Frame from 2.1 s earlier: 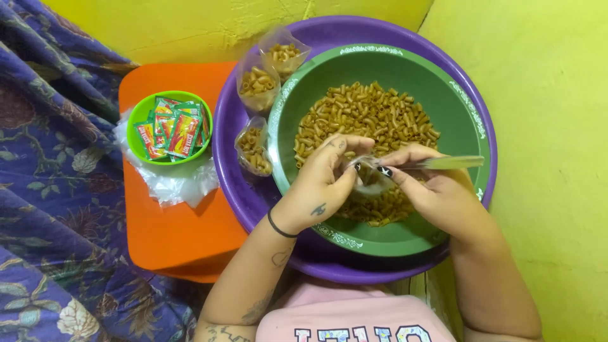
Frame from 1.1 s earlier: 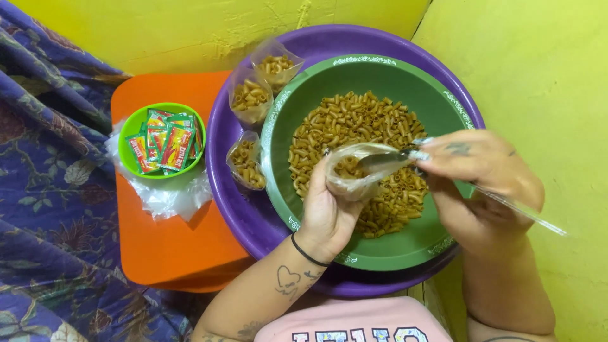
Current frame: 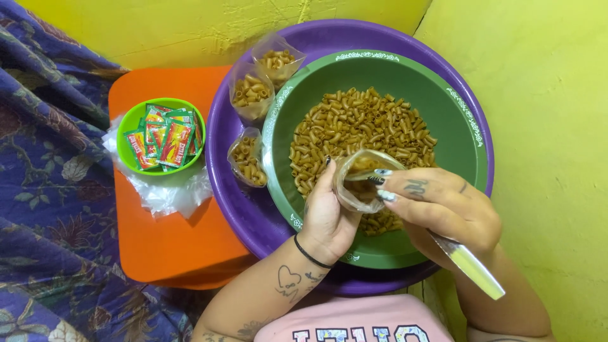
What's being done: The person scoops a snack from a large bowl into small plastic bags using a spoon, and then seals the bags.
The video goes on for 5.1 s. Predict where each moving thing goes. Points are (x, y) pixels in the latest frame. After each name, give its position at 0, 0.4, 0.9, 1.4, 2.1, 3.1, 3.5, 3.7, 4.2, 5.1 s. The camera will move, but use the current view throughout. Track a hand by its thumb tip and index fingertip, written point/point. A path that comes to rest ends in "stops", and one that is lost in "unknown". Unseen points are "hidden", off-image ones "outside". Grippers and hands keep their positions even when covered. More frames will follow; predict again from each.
metal spoon: (418, 223) (437, 235) (446, 145) (377, 207) stops
small clear plastic snack bag: (365, 181) (364, 191) (367, 193) (372, 186) (367, 168) (360, 180) stops
red and green sauce sachet: (177, 143) (177, 143) (177, 143) (177, 143) (177, 143) (177, 143) (177, 143) (177, 143) (188, 129) (341, 217)
left hand: (333, 160)/(361, 158) (321, 162)/(355, 161) (322, 165)/(353, 164) (330, 162)/(354, 158) (349, 172)/(343, 155) (311, 190)/(305, 177) (178, 159)/(145, 149) (185, 151)/(171, 159) (195, 142)/(189, 147) (336, 221)/(335, 215)
right hand: (390, 206)/(392, 202) (410, 230)/(403, 220) (446, 149)/(441, 139) (446, 183)/(426, 161) (393, 162)/(368, 148) (354, 214)/(349, 199) (300, 227)/(296, 217) (293, 227)/(286, 216) (297, 230)/(290, 221) (361, 216)/(361, 205)

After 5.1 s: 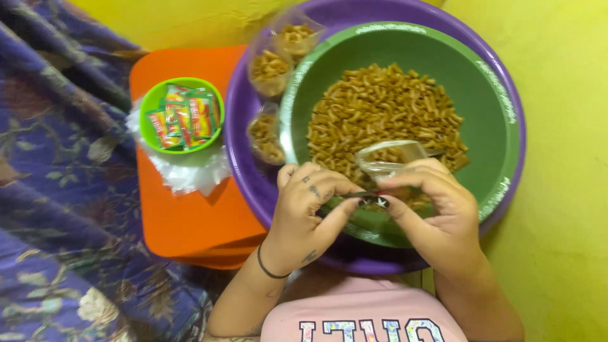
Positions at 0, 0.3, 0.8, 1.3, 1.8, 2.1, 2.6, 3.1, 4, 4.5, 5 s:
metal spoon: (397, 189) (397, 189) (397, 189) (397, 189) (397, 189) (397, 189) (397, 189) (397, 189) (403, 182) (442, 159) (469, 140)
red and green sauce sachet: (365, 197) (437, 160) (419, 149) (401, 160) (391, 165) hidden hidden hidden hidden hidden hidden
left hand: (359, 201)/(357, 195) (385, 183)/(376, 155) (383, 159)/(381, 166) (381, 159)/(379, 168) (371, 164)/(372, 168) (365, 166)/(369, 171) (381, 189)/(374, 172) (378, 167)/(381, 155) (364, 169)/(382, 140) stops
right hand: (386, 196)/(385, 185) (449, 160)/(447, 154) (412, 150)/(414, 127) (403, 161)/(395, 154) (398, 163)/(392, 157) (393, 170)/(392, 164) (407, 155)/(399, 150) (391, 170)/(389, 159) (417, 195)/(400, 178) (454, 168)/(447, 160) (505, 127)/(506, 116)

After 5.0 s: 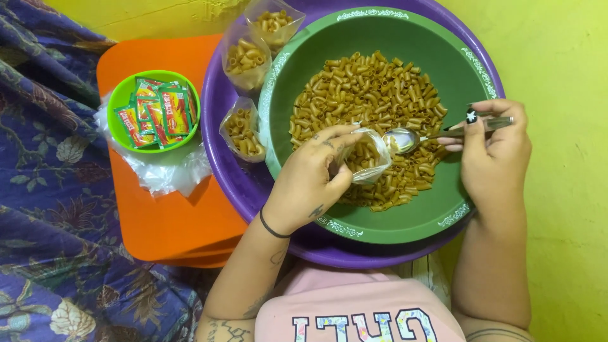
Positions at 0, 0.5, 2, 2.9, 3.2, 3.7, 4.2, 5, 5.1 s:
metal spoon: (447, 133) (461, 138) (408, 180) (413, 173) (393, 170) (397, 172) (399, 172) (466, 130) (443, 141)
right hand: (477, 121)/(478, 110) (521, 130)/(543, 126) (428, 193)/(447, 184) (445, 185)/(466, 186) (420, 184)/(435, 182) (422, 181)/(440, 180) (429, 182)/(449, 182) (502, 126)/(510, 126) (473, 145)/(467, 135)

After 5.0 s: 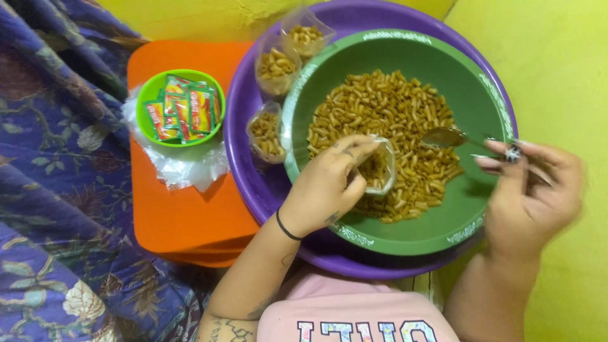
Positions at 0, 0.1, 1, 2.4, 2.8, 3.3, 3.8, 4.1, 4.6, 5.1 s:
metal spoon: (485, 148) (459, 159) (458, 171) (423, 189) (425, 190) (425, 177) (428, 174) (429, 173) (433, 177) (431, 171)
right hand: (518, 148)/(526, 148) (487, 165)/(482, 155) (508, 183)/(533, 191) (441, 211)/(466, 200) (447, 205)/(456, 197) (442, 180)/(450, 174) (443, 170)/(454, 166) (446, 168)/(458, 164) (457, 172)/(461, 167) (447, 165)/(452, 161)

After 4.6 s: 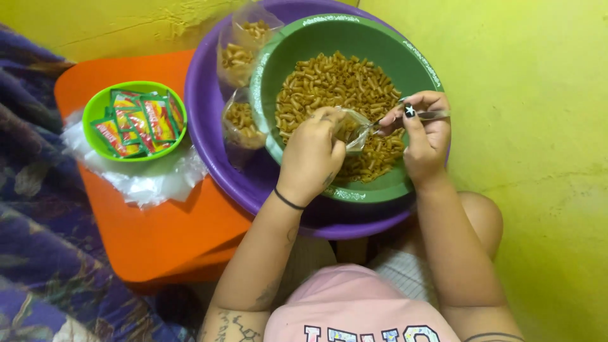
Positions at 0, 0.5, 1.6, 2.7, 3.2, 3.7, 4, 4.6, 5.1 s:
metal spoon: (391, 121) (388, 116) (399, 110) (393, 146) (388, 144) (387, 139) (391, 135) (393, 132) (398, 137)
right hand: (409, 109)/(410, 105) (399, 106)/(402, 102) (414, 104)/(410, 105) (409, 158)/(407, 155) (402, 157)/(398, 150) (400, 145)/(394, 148) (403, 140)/(399, 145) (406, 135)/(398, 141) (413, 147)/(407, 142)

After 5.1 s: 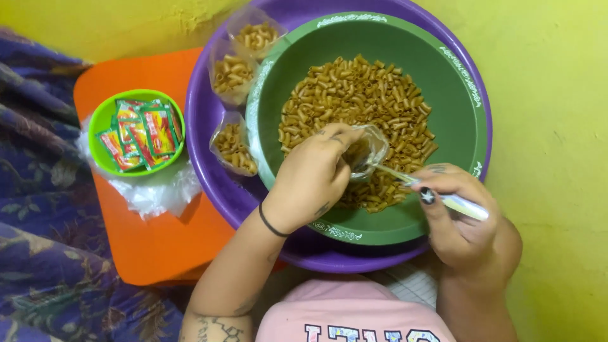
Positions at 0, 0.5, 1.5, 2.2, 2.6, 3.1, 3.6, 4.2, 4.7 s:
metal spoon: (410, 181) (405, 173) (423, 115) (439, 150) (418, 181) (408, 177) (403, 175) (395, 173) (398, 176)
small clear plastic snack bag: (365, 152) (357, 156) (358, 156) (355, 160) (361, 157) (362, 158) (361, 154) (360, 154) (356, 153)
right hand: (425, 196)/(420, 188) (419, 186)/(415, 182) (453, 105)/(451, 102) (480, 169)/(476, 159) (433, 196)/(434, 191) (420, 193)/(416, 184) (414, 185)/(408, 182) (405, 186)/(402, 182) (414, 193)/(412, 184)

